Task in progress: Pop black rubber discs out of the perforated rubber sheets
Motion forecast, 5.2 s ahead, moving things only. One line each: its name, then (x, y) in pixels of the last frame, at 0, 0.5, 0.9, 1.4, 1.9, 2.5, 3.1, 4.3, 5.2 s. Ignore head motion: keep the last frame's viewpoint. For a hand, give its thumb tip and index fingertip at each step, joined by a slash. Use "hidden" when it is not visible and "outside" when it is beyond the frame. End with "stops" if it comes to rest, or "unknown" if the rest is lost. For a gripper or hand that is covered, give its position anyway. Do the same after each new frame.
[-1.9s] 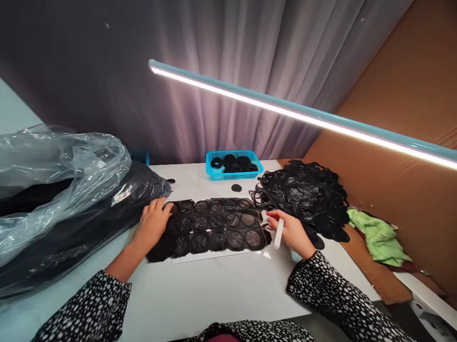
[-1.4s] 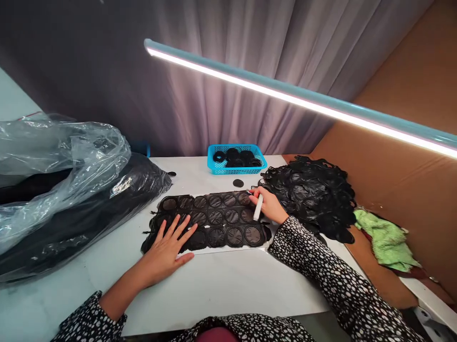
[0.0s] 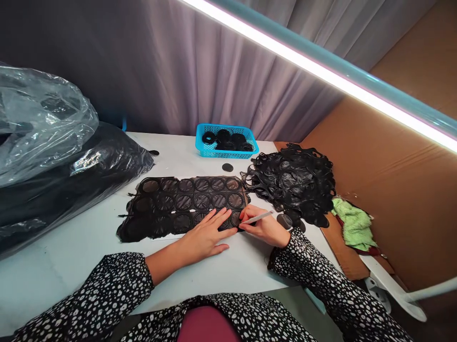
flat metal tweezers: (257, 218) (261, 190) (251, 192) (242, 209) (246, 180) (246, 179) (240, 193) (229, 180) (236, 197)
left hand: (227, 247)/(239, 231) (233, 243)/(239, 220) (231, 231)/(234, 212) (230, 232)/(235, 212) (234, 213)/(232, 194) stops
right hand: (239, 227)/(244, 231) (248, 190)/(249, 194) (236, 204)/(238, 203) (235, 208)/(234, 209) (236, 182)/(239, 185) (233, 188)/(238, 189) (232, 190)/(232, 193) (217, 190)/(223, 191) (220, 206)/(228, 208)

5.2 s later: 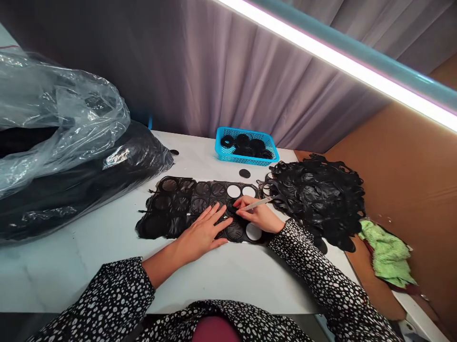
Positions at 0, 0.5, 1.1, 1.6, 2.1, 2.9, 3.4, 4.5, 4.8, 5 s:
flat metal tweezers: (254, 204) (252, 206) (272, 214) (257, 231) (252, 249) (257, 240) (291, 214) (234, 225) (233, 227) (233, 231)
left hand: (226, 241)/(232, 220) (226, 240)/(233, 220) (225, 254)/(235, 234) (223, 260)/(234, 242) (221, 259)/(234, 243) (224, 266)/(233, 243) (222, 263)/(231, 242) (203, 260)/(213, 245) stops
right hand: (237, 212)/(245, 215) (234, 214)/(241, 218) (254, 208)/(255, 211) (238, 237)/(247, 242) (243, 231)/(238, 233) (238, 239)/(243, 244) (266, 208)/(268, 215) (216, 236)/(226, 239) (215, 237)/(225, 240) (213, 241)/(220, 245)

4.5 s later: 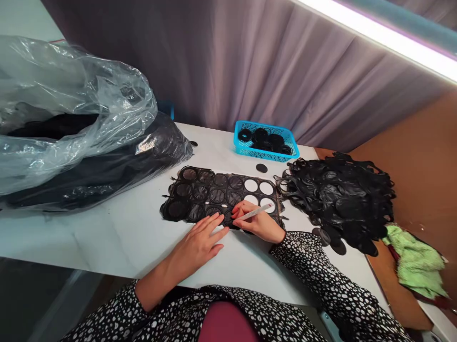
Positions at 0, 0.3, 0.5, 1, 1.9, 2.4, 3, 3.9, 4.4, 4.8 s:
flat metal tweezers: (251, 214) (251, 215) (250, 219) (273, 185) (247, 201) (288, 164) (248, 179) (238, 168) (232, 176) (225, 194)
left hand: (220, 243)/(230, 230) (220, 241)/(231, 229) (220, 241)/(230, 229) (222, 242)/(230, 229) (224, 226)/(231, 208) (228, 219)/(232, 202) unknown
right hand: (234, 222)/(244, 225) (233, 223)/(242, 226) (231, 227)/(237, 231) (260, 181)/(260, 184) (233, 204)/(236, 209) (270, 163)/(272, 168) (235, 185)/(242, 187) (230, 170)/(231, 173) (217, 184)/(224, 185) (219, 183)/(218, 187)

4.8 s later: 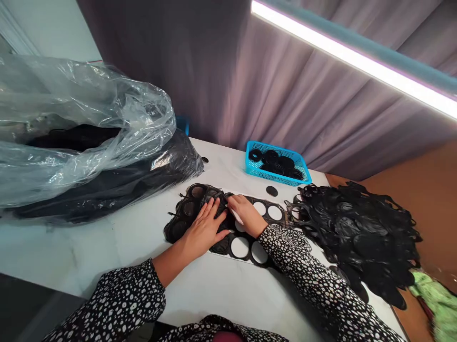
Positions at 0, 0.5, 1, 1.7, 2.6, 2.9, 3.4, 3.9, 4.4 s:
flat metal tweezers: (236, 216) (251, 204) (241, 216) (271, 179) (224, 192) (225, 193) (243, 169) (209, 188) (208, 189)
left hand: (229, 230)/(228, 212) (225, 246)/(224, 224) (220, 253)/(223, 232) (221, 253)/(222, 232) (215, 231)/(212, 210) (214, 232)/(212, 211) (213, 232)/(213, 211) (195, 224)/(193, 205) (195, 225)/(194, 206)
right hand: (231, 203)/(229, 207) (239, 205)/(237, 207) (226, 225)/(229, 227) (257, 178)/(257, 182) (211, 203)/(218, 203) (212, 202)/(219, 202) (237, 169)/(236, 173) (195, 198)/(201, 198) (195, 198)/(201, 198)

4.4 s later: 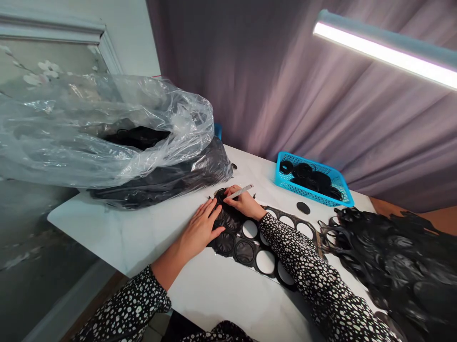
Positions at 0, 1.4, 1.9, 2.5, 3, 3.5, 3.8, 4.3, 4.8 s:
flat metal tweezers: (239, 193) (251, 220) (250, 218) (239, 235) (242, 198) (231, 209) (233, 211) (264, 189) (227, 230)
left hand: (222, 226)/(222, 207) (228, 252)/(232, 232) (227, 251)/(232, 233) (228, 252)/(231, 234) (224, 247)/(224, 224) (215, 244)/(216, 227) (215, 244)/(216, 228) (214, 242)/(216, 227) (207, 266)/(207, 249)
right hand: (225, 199)/(230, 200) (234, 226)/(240, 230) (233, 224)/(238, 229) (231, 231)/(231, 235) (236, 196)/(236, 200) (217, 218)/(221, 219) (217, 218)/(219, 220) (255, 186)/(253, 190) (209, 238)/(213, 242)

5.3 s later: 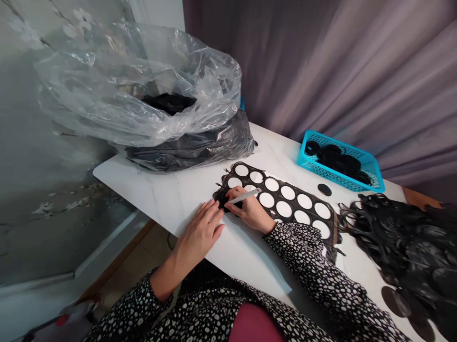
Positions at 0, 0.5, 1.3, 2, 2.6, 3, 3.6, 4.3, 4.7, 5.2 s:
flat metal tweezers: (243, 197) (290, 183) (263, 205) (309, 196) (282, 215) (281, 218) (281, 216) outside (431, 291) (359, 269)
left hand: (223, 224)/(225, 212) (223, 219)/(226, 211) (235, 226)/(242, 218) (232, 223)/(242, 215) (248, 231)/(259, 223) (248, 231)/(258, 222) (246, 229)/(258, 222) (245, 224)/(252, 224) (291, 249)/(310, 244) (300, 259)/(315, 250)
right hand: (227, 204)/(230, 207) (274, 178)/(272, 181) (245, 210)/(248, 213) (293, 189)/(289, 192) (263, 217)/(267, 222) (262, 218)/(265, 223) (272, 208)/(267, 211) outside (379, 254)/(377, 263) (330, 252)/(335, 262)

